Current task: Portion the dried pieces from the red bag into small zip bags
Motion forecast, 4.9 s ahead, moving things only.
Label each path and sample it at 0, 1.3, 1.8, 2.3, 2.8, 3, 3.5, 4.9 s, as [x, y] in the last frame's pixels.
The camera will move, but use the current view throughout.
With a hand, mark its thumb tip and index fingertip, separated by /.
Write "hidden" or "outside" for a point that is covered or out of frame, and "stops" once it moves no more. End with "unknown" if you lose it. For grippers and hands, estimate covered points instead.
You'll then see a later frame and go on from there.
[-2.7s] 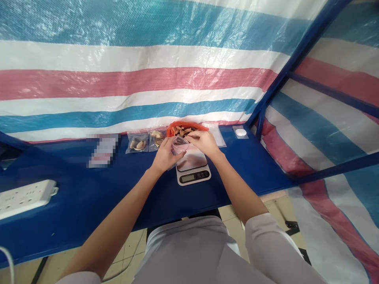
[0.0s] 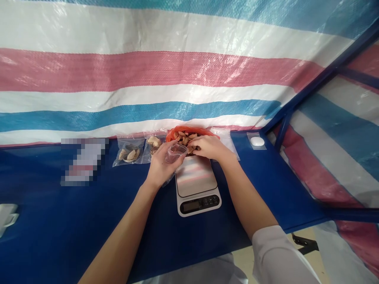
small clear zip bag: [175, 155] [175, 156] [174, 156] [173, 156] [174, 157] [173, 160] [173, 164] [173, 156]
pinch of dried pieces: hidden hidden hidden [188, 142] [188, 142] [183, 147] [182, 151] hidden
left hand: [185, 155]/[179, 141] [185, 156]/[179, 143] [183, 156]/[179, 142] [182, 155]/[177, 142] [183, 158]/[179, 142] [186, 159]/[182, 145] [186, 160]/[183, 150] [181, 156]/[175, 140]
right hand: [191, 151]/[188, 152] [189, 149]/[184, 147] [187, 143]/[180, 137] [187, 144]/[180, 134] [189, 145]/[182, 133] [184, 150]/[175, 142] [181, 156]/[171, 151] unknown

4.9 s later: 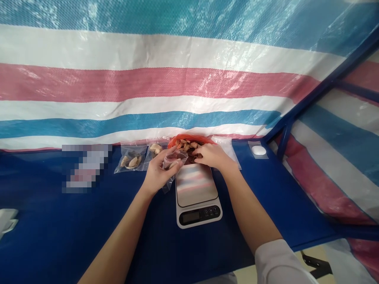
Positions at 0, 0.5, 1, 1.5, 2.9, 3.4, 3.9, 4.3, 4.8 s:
left hand: [182, 164]/[177, 148] [182, 164]/[177, 147] [181, 163]/[177, 148] [182, 163]/[177, 148] [189, 171]/[185, 149] [188, 171]/[183, 147] [186, 169]/[181, 148] [181, 164]/[174, 146] [182, 165]/[175, 147]

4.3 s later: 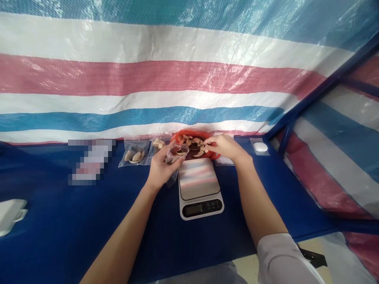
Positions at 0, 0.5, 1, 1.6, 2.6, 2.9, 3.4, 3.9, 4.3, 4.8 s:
pinch of dried pieces: hidden hidden hidden hidden hidden hidden [205, 144] [204, 142] [188, 151] [185, 153]
left hand: [184, 158]/[177, 141] [185, 160]/[178, 142] [186, 161]/[180, 144] [187, 160]/[182, 144] [187, 161]/[184, 145] [187, 161]/[184, 145] [187, 161]/[183, 145] [187, 161]/[183, 145] [189, 163]/[187, 148] [188, 163]/[184, 146]
right hand: [205, 147]/[203, 148] [204, 148]/[199, 150] [204, 149]/[199, 150] [204, 147]/[202, 147] [203, 149]/[199, 146] [203, 148]/[200, 148] [202, 144]/[200, 143] [201, 140]/[199, 140] [185, 151]/[181, 149] [179, 156]/[175, 157]

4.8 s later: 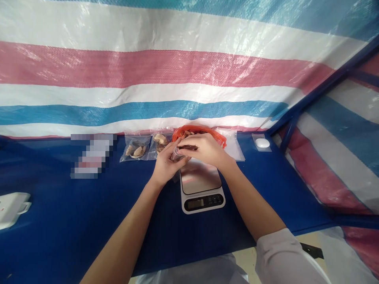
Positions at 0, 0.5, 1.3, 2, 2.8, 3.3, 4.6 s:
small clear zip bag: [178, 155] [176, 155] [174, 164] [195, 166] [199, 167] stops
left hand: [190, 157]/[185, 140] [188, 157]/[180, 136] [176, 152]/[177, 153] [190, 175]/[188, 156] [191, 180]/[194, 163] [171, 177]/[171, 162] [171, 177]/[170, 162]
right hand: [180, 150]/[177, 152] [181, 154]/[179, 156] [186, 158]/[182, 159] [208, 159]/[205, 157] [220, 161]/[219, 161] [225, 167]/[222, 158] [225, 168]/[222, 157]

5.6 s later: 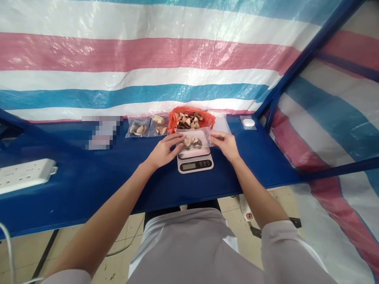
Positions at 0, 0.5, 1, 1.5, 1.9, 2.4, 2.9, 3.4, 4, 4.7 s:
left hand: [184, 145]/[186, 139] [183, 128]/[183, 123] [189, 126]/[188, 126] [184, 119]/[183, 123] [181, 122]/[183, 125] [177, 124]/[177, 127] [176, 124]/[175, 126] [176, 125]/[176, 127] [180, 127]/[179, 129] [182, 128]/[182, 131]
right hand: [208, 138]/[209, 134] [202, 130]/[199, 127] [196, 120]/[193, 118] [196, 120]/[194, 119] [196, 120]/[194, 122] [197, 122]/[196, 127] stops

